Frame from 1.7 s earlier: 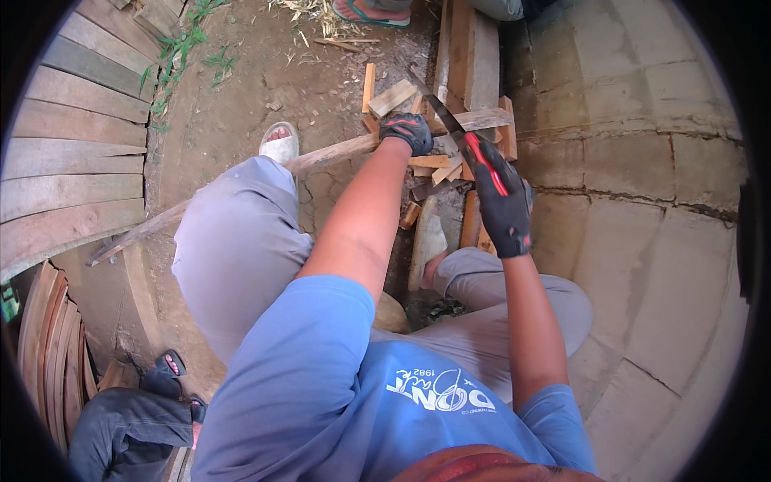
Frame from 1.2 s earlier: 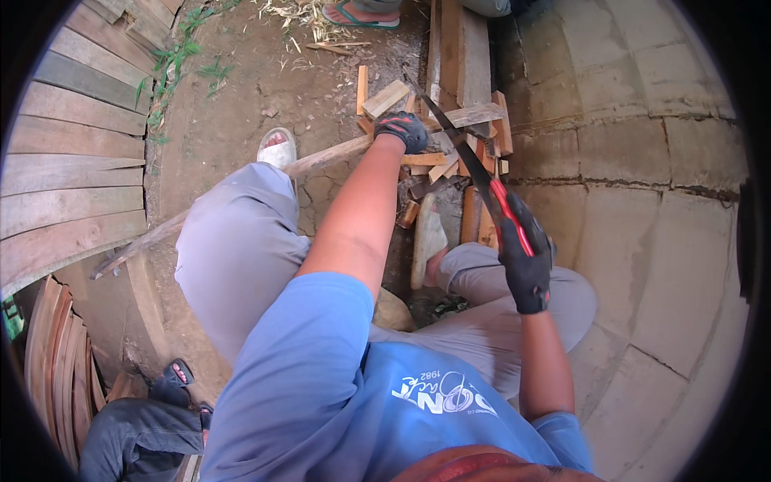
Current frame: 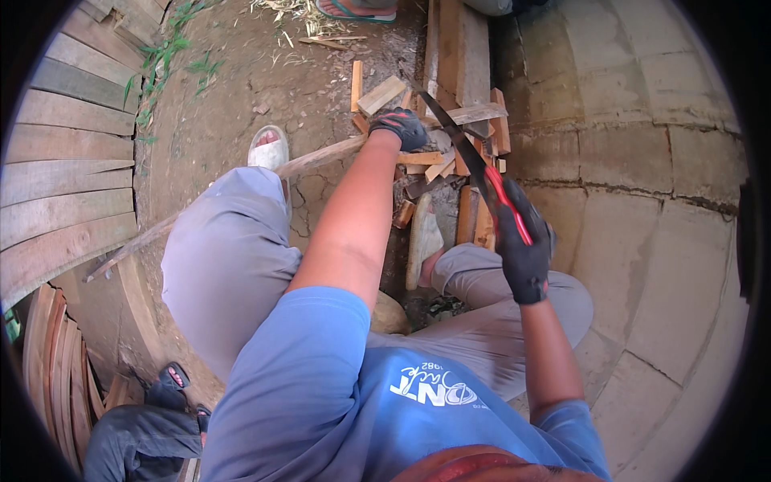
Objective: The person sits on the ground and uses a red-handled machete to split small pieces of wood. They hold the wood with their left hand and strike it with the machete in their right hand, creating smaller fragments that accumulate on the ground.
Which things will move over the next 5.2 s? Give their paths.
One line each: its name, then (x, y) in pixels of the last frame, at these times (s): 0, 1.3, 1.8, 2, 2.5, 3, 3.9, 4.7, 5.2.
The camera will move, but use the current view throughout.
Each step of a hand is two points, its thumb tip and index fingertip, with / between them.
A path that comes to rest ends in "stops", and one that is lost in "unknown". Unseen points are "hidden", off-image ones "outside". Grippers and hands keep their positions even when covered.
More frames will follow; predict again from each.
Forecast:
red-handled hand saw: (473, 160) (443, 102) (504, 217) (489, 186) (462, 142) (469, 154) (487, 202) (486, 201) (438, 114)
right hand: (504, 208)/(508, 186) (458, 121)/(462, 104) (533, 285)/(538, 260) (517, 235)/(520, 211) (485, 186)/(490, 163) (498, 194)/(502, 172) (509, 259)/(515, 229) (508, 260)/(514, 236) (450, 144)/(457, 126)

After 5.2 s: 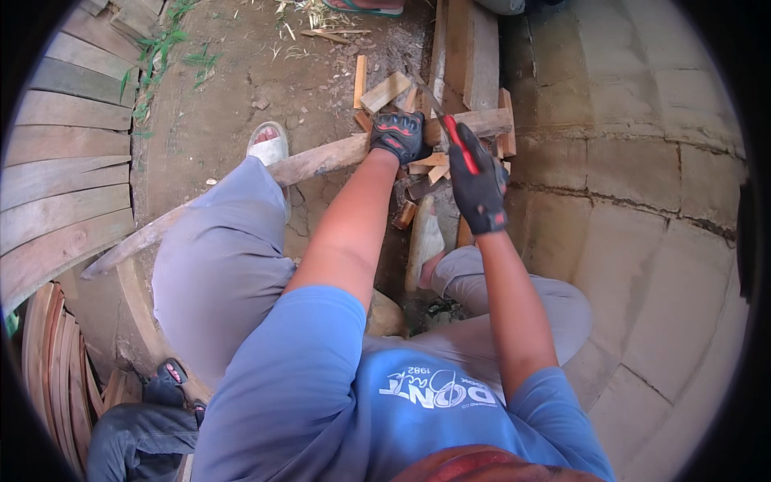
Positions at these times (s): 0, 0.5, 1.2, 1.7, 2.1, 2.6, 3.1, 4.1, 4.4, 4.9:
red-handled hand saw: (443, 117) (475, 177) (447, 116) (493, 216) (440, 104) (491, 198) (457, 126) (514, 224) (452, 113) (490, 175)
right hand: (456, 149)/(463, 130) (502, 228)/(508, 200) (462, 144)/(467, 124) (516, 279)/(524, 256) (452, 118)/(457, 101) (509, 249)/(518, 224) (476, 156)/(480, 137) (540, 281)/(549, 256) (474, 140)/(477, 120) (520, 222)/(525, 199)

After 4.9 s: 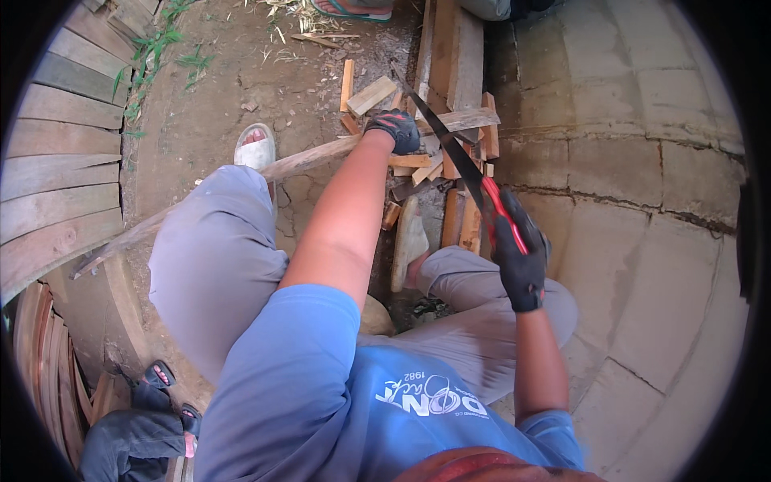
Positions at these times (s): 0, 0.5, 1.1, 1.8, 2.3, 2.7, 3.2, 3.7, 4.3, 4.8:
red-handled hand saw: (471, 175) (445, 131) (430, 107) (445, 135) (430, 112) (496, 221) (438, 122) (416, 97) (419, 96) (476, 213)
right hand: (500, 220)/(506, 198) (474, 162)/(477, 144) (451, 134)/(454, 118) (471, 169)/(473, 149) (454, 135)/(457, 119) (526, 281)/(531, 254) (457, 148)/(460, 131) (429, 114)/(435, 99) (432, 124)/(441, 107) (497, 270)/(502, 248)

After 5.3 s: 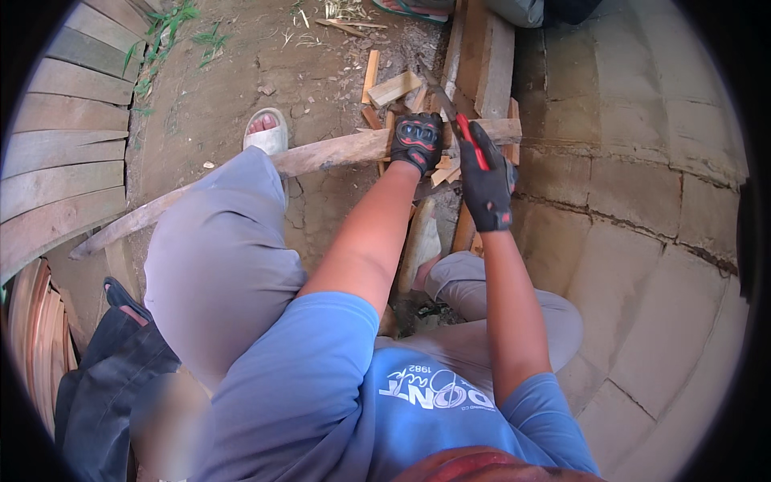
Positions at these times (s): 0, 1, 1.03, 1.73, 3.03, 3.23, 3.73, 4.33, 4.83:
red-handled hand saw: (455, 117) (481, 177) (475, 160) (471, 166) (501, 232) (496, 221) (451, 103) (456, 103) (514, 223)
right hand: (469, 147)/(475, 129) (503, 224)/(510, 202) (498, 205)/(504, 184) (481, 228)/(489, 203) (514, 297)/(526, 272) (515, 279)/(524, 253) (454, 125)/(462, 110) (470, 132)/(476, 114) (534, 281)/(544, 257)

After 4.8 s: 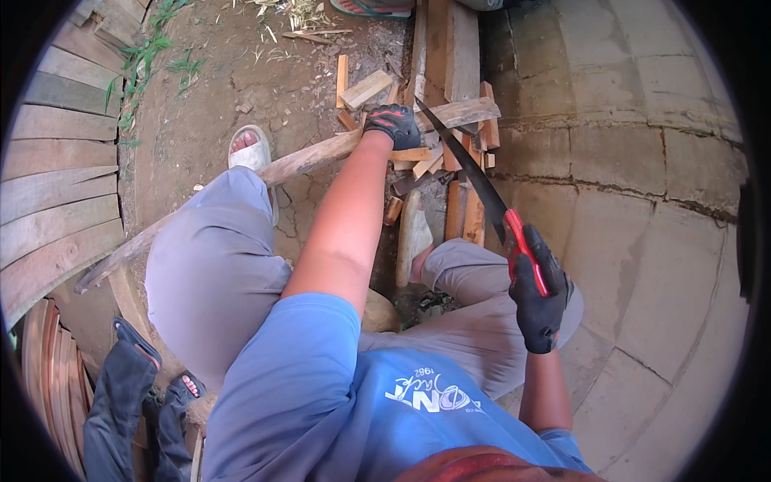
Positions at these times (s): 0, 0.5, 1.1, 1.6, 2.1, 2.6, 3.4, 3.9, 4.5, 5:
red-handled hand saw: (493, 204) (421, 99) (420, 98) (467, 164) (445, 130) (443, 130) hidden hidden hidden hidden
left hand: (410, 130)/(404, 123) (412, 131)/(406, 122) (407, 131)/(403, 123) (408, 130)/(402, 125) (409, 131)/(404, 126) (399, 125)/(395, 116) (458, 125)/(457, 111) (509, 124)/(511, 107) (627, 128)/(633, 103) (684, 99)/(686, 72)
right hand: (520, 257)/(528, 233) (441, 120)/(445, 105) (438, 116)/(441, 101) (500, 208)/(506, 181) (475, 160)/(480, 138) (450, 167)/(454, 142) (565, 292)/(568, 281) (570, 283)/(568, 278) (567, 270)/(569, 263) (565, 266)/(576, 253)

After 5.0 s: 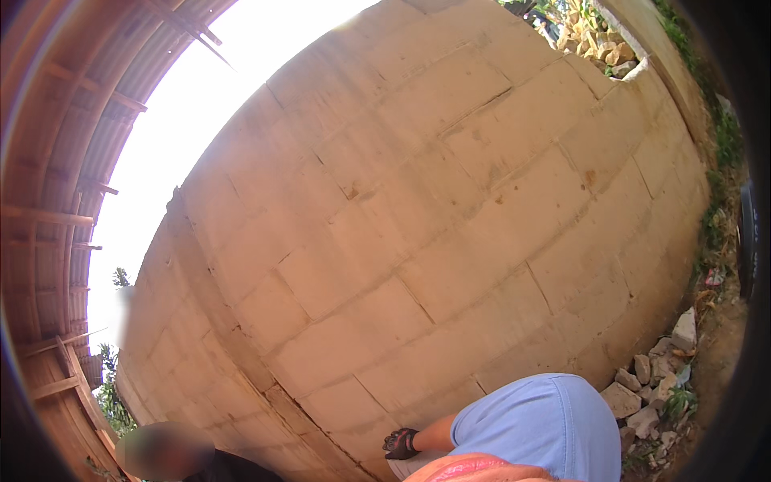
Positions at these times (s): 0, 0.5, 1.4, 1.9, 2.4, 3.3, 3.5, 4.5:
left hand: (262, 460)/(256, 451) outside outside outside outside outside stops
right hand: (388, 457)/(387, 448) (389, 459)/(392, 447) outside outside outside outside outside outside

